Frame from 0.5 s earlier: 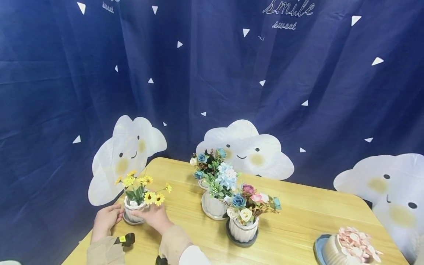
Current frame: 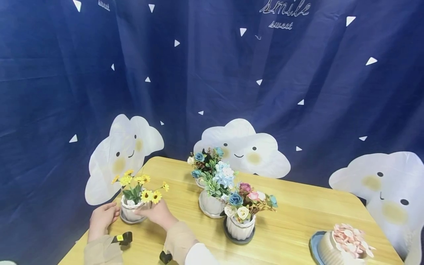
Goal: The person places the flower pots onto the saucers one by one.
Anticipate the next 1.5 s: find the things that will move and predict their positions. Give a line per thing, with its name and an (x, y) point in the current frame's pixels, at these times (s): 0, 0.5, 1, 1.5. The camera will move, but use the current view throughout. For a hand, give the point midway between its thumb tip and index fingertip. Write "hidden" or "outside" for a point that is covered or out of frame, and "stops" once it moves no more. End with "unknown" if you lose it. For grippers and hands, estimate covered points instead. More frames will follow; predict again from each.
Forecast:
left hand: (111, 207) (110, 201) (115, 192) unknown
right hand: (135, 202) (152, 207) (167, 220) unknown

